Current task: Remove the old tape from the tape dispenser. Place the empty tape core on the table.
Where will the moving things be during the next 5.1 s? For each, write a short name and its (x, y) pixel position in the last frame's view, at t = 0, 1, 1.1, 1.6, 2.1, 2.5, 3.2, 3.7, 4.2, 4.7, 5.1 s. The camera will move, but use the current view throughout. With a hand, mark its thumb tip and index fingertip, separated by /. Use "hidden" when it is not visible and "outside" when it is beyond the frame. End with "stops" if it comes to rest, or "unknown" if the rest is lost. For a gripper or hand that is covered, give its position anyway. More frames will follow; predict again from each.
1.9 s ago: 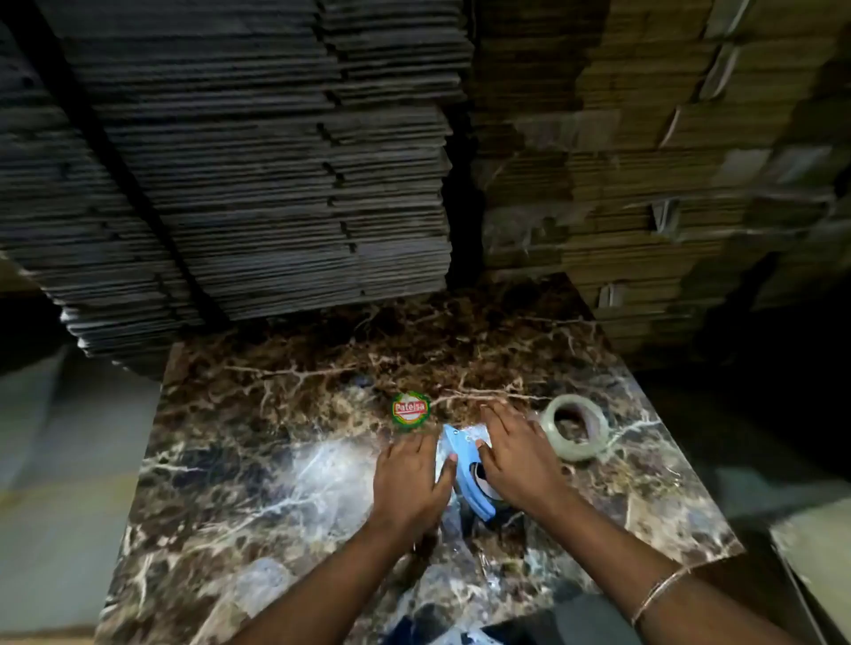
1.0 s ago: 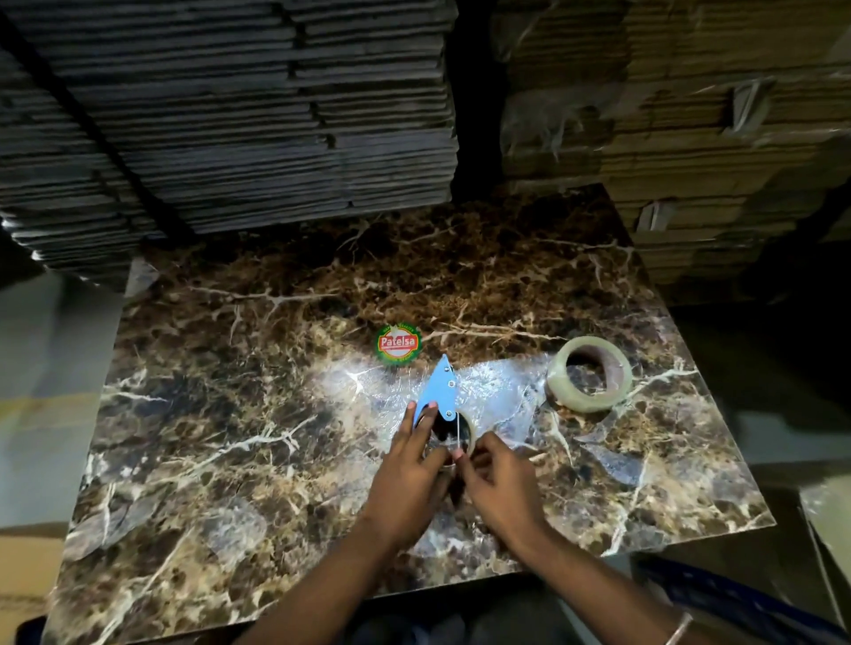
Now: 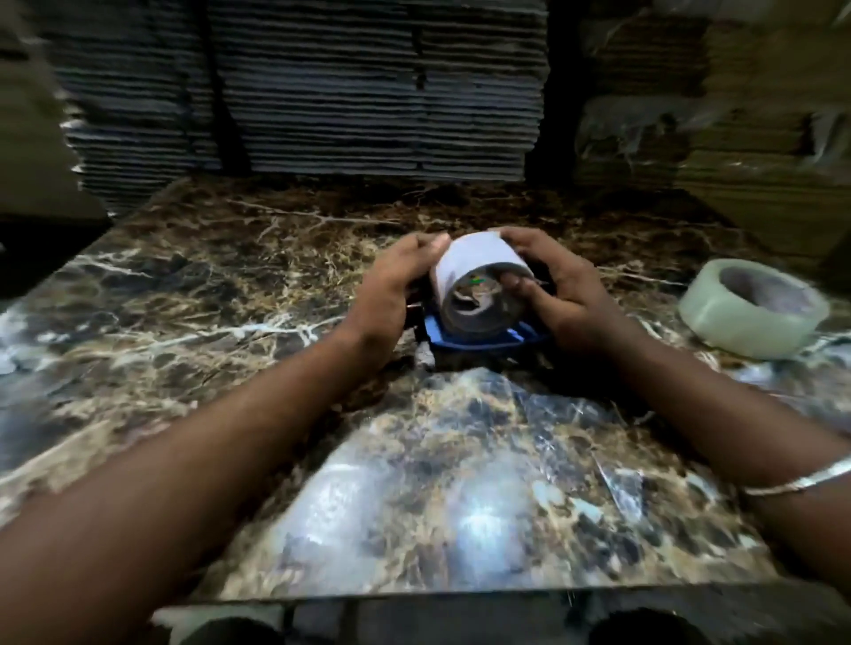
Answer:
blue tape dispenser: (479, 323) (485, 333) (487, 336) (502, 348) (502, 328) (499, 320) (509, 310) (507, 313) (508, 299) (519, 300) (514, 303)
empty white tape core: (479, 282) (657, 259) (656, 260) (624, 279) (631, 234) (560, 242) (723, 166) (703, 160) (830, 126) (726, 186) (659, 224)
left hand: (449, 247)/(459, 259) (474, 286)/(469, 293) (482, 291)/(474, 296) (502, 357)/(486, 246) (506, 361)/(488, 241) (512, 359)/(494, 245) (494, 272)/(483, 236) (485, 254)/(504, 255) (492, 251)/(501, 259) (516, 237)/(494, 229) (515, 231)/(498, 226)
right hand: (501, 273)/(493, 233) (526, 285)/(498, 237) (520, 287)/(497, 239) (511, 280)/(496, 242) (519, 257)/(502, 241) (524, 255)/(508, 239) (578, 199)/(546, 189) (496, 254)/(515, 194) (551, 238)/(555, 211) (542, 239)/(627, 195) (523, 259)/(597, 222)

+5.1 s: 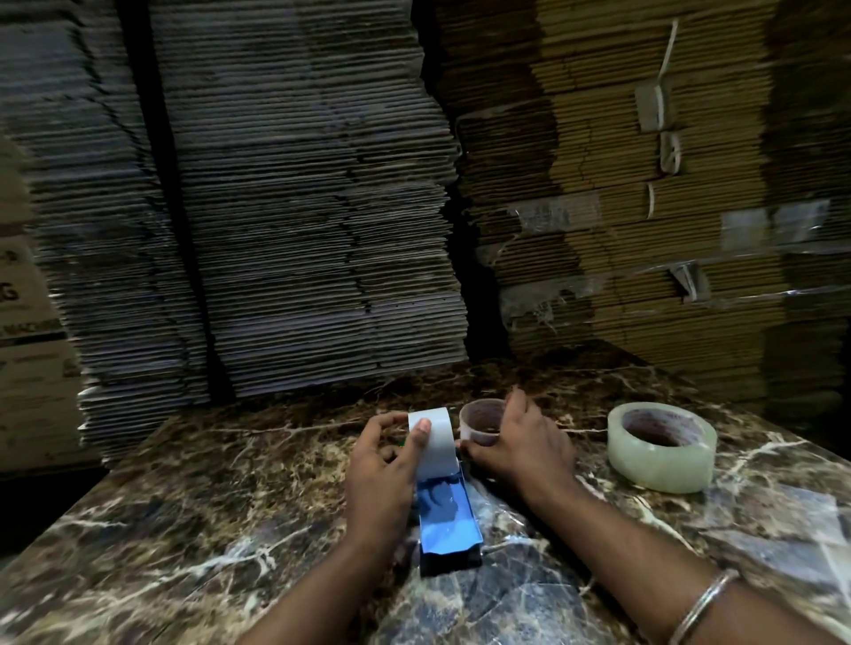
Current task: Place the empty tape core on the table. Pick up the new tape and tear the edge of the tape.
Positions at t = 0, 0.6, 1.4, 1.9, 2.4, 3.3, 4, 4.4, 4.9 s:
blue tape dispenser: (443, 488) (439, 491) (433, 493) (424, 489) (415, 482) (408, 472) stops
full roll of clear tape: (661, 446) (661, 446) (661, 446) (661, 446) (661, 446) (661, 446) (661, 446) (661, 446) (706, 440)
left hand: (428, 426)/(417, 423) (422, 427)/(414, 421) (459, 539)/(436, 477) (413, 545)/(426, 467) (387, 524)/(390, 423) (380, 505)/(368, 416) (493, 420)/(492, 385) (511, 455)/(528, 427) (520, 462)/(529, 448)
right hand: (456, 440)/(513, 394) (439, 440)/(433, 396) (428, 474)/(427, 405) (448, 505)/(438, 407) (438, 501)/(438, 402) (425, 494)/(435, 395) (531, 366)/(531, 347) (555, 359)/(548, 352) (565, 420)/(601, 396)

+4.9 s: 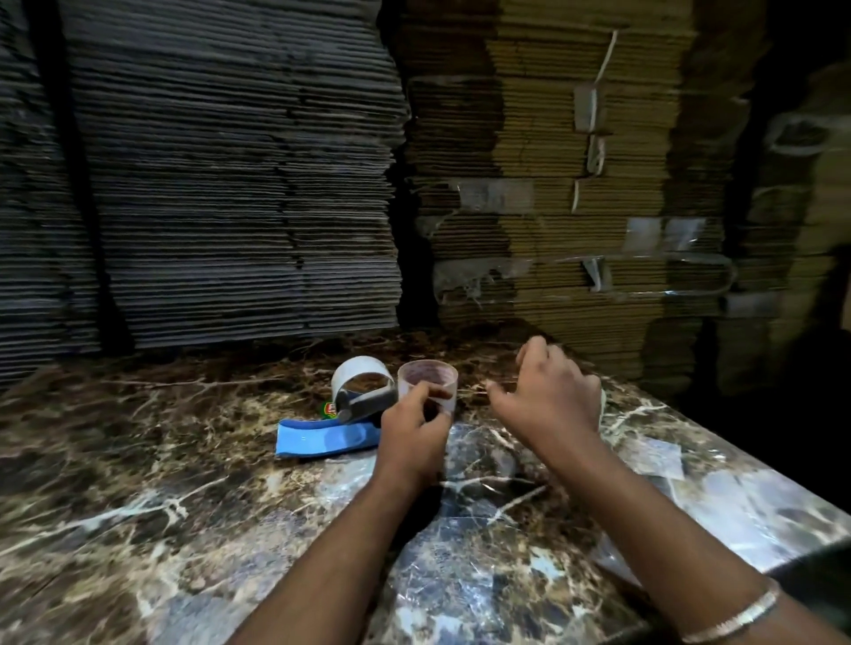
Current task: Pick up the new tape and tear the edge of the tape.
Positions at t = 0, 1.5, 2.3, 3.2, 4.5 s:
full roll of clear tape: (598, 400) (476, 420) (476, 421) (475, 415) (468, 415)
left hand: (445, 415)/(455, 402) (479, 402)/(490, 395) (480, 408)/(498, 396) (482, 397)/(488, 397) (474, 384)/(481, 404)
right hand: (489, 379)/(521, 359) (499, 403)/(500, 421) (472, 365)/(479, 372) (478, 358)/(472, 353) (477, 318)/(474, 314)

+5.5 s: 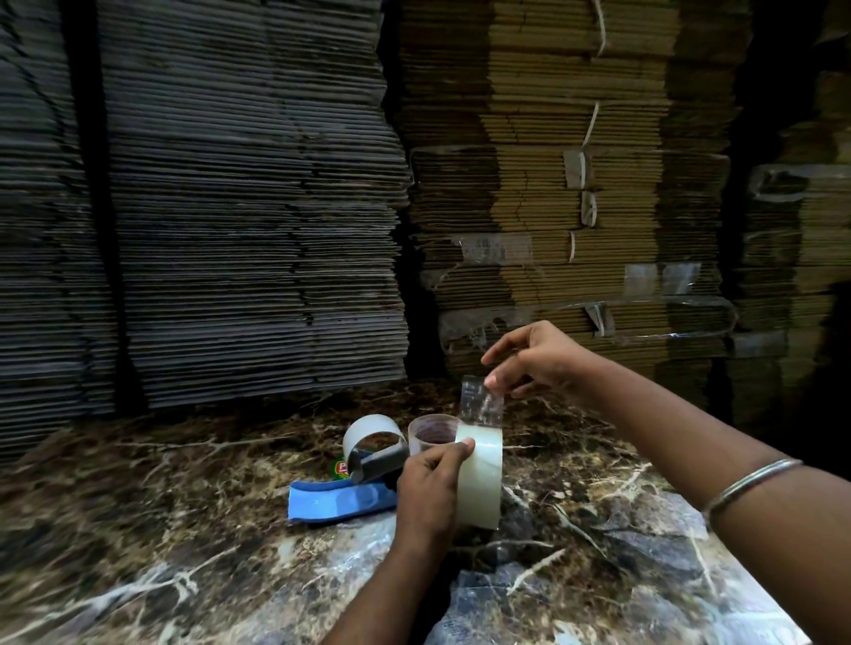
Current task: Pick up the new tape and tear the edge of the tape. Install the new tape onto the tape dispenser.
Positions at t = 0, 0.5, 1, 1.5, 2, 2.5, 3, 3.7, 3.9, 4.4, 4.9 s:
blue tape dispenser: (359, 480) (359, 480) (359, 480) (359, 480) (359, 480) (359, 480) (378, 481) (361, 486) (359, 486) (353, 484) (392, 495)
full roll of clear tape: (479, 476) (479, 473) (474, 471) (476, 475) (482, 466) (472, 465) (469, 468) (467, 471) (465, 472) (457, 470) (444, 468)
left hand: (469, 438)/(482, 477) (478, 436)/(479, 478) (452, 427)/(467, 433) (459, 436)/(481, 449) (449, 422)/(469, 443) (409, 392)/(407, 390) (398, 419)/(393, 435) (344, 415)/(360, 427) (330, 417)/(355, 427) (317, 427)/(329, 431) (376, 433)/(393, 434)
right hand: (487, 387)/(485, 366) (531, 347)/(523, 344) (465, 435)/(476, 415) (474, 446)/(462, 440) (478, 437)/(468, 440) (478, 433)/(469, 438) (473, 436)/(472, 435) (467, 439)/(465, 442) (465, 440)/(466, 443) (437, 472)/(476, 423) (416, 484)/(471, 414)

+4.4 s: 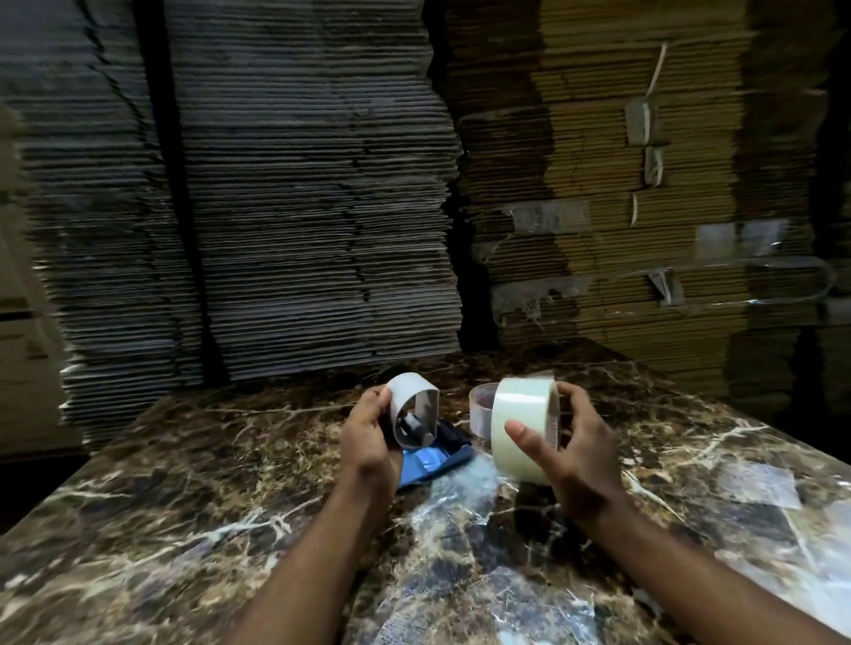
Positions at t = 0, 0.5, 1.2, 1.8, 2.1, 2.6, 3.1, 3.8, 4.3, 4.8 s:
blue tape dispenser: (423, 443) (461, 453) (459, 498) (469, 493) (466, 496) (450, 504) (450, 504) (448, 502) (456, 502) (458, 503)
full roll of clear tape: (525, 430) (514, 426) (489, 434) (481, 432) (468, 438) (447, 448) stops
left hand: (387, 390)/(399, 393) (443, 395)/(460, 396) (454, 407)/(469, 400) (450, 398)/(473, 405) (441, 399)/(463, 412) (403, 410)/(416, 400) (423, 399)/(417, 401) (419, 414)/(432, 407) (442, 413)/(442, 407) (433, 411)/(437, 411)
right hand: (508, 430)/(542, 386) (490, 438)/(538, 376) (448, 483)/(510, 384) (469, 441)/(494, 390) (508, 426)/(494, 397) (483, 453)/(485, 429) (482, 468)/(482, 449) (482, 479)/(486, 465) (510, 426)/(504, 451) (497, 449)/(484, 457)

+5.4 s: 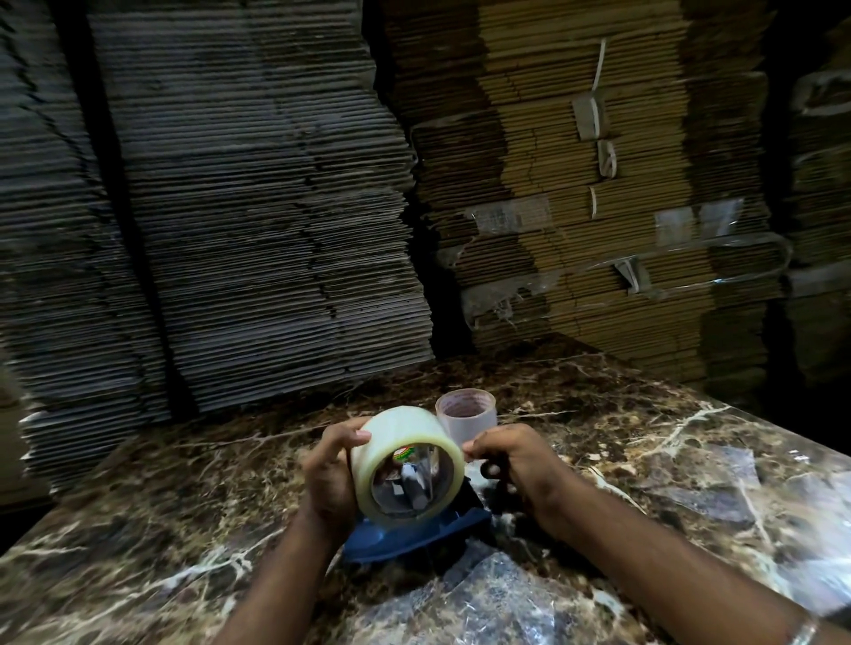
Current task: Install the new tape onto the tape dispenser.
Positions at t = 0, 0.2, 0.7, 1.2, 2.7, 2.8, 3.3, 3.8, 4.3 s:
left hand: (374, 445)/(398, 424) (375, 445)/(395, 427) (356, 435)/(365, 428) (367, 441)/(385, 425) (381, 434)/(405, 435) (384, 432)/(411, 432) (380, 431)/(401, 436) (394, 418)/(415, 428) (375, 428)/(403, 436)
right hand: (466, 449)/(465, 459) (446, 432)/(454, 455) (450, 455)/(443, 461) (481, 456)/(473, 457) (488, 480)/(491, 459) (489, 482)/(490, 461) (492, 480)/(491, 462) (490, 480)/(487, 462) (497, 476)/(488, 464)

